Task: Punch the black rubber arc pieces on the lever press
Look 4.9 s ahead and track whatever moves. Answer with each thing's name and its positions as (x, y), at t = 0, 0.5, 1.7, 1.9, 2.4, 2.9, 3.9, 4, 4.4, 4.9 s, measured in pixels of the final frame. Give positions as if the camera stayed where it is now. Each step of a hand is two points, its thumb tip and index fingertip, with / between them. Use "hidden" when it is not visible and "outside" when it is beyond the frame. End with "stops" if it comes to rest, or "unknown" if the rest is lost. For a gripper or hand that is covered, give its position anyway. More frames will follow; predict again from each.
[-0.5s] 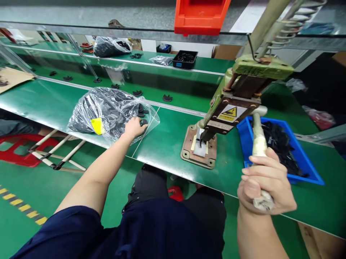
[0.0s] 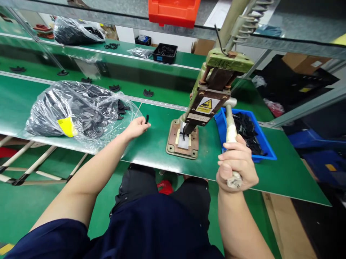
press lever with taped handle: (231, 137) (231, 137) (231, 136) (231, 136) (231, 136) (231, 136) (313, 98) stops
black rubber arc piece: (184, 135) (184, 135) (184, 135) (184, 135) (184, 135) (184, 135) (189, 156) (189, 157) (184, 156) (184, 155)
flat black rubber arc piece: (147, 119) (179, 129) (179, 127) (179, 128) (179, 127) (170, 131) (122, 172) (126, 175) (151, 178) (170, 173)
left hand: (151, 125)/(143, 125) (181, 131)/(176, 129) (183, 131)/(176, 130) (183, 132)/(177, 130) (184, 132)/(175, 130) (183, 131)/(177, 132) (180, 154)/(171, 155) (182, 155)/(173, 157) (179, 150)/(172, 147) (182, 153)/(173, 157)
right hand: (223, 161)/(221, 166) (223, 162)/(220, 166) (224, 162)/(221, 166) (224, 163)/(220, 165) (224, 162)/(221, 166) (226, 160)/(221, 165) (177, 158)/(180, 158) (179, 160)/(181, 160) (183, 163)/(182, 159) (182, 164)/(181, 162)

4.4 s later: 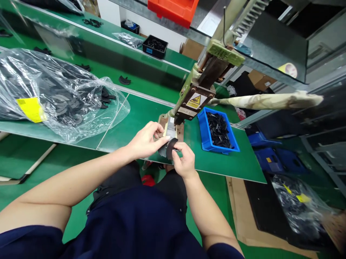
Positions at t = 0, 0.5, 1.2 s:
flat black rubber arc piece: (164, 148) (168, 151) (159, 135)
left hand: (170, 139)/(164, 136) (172, 142)/(164, 146) (163, 131)/(157, 136)
right hand: (173, 152)/(172, 148) (171, 153)/(171, 151) (179, 153)/(180, 144)

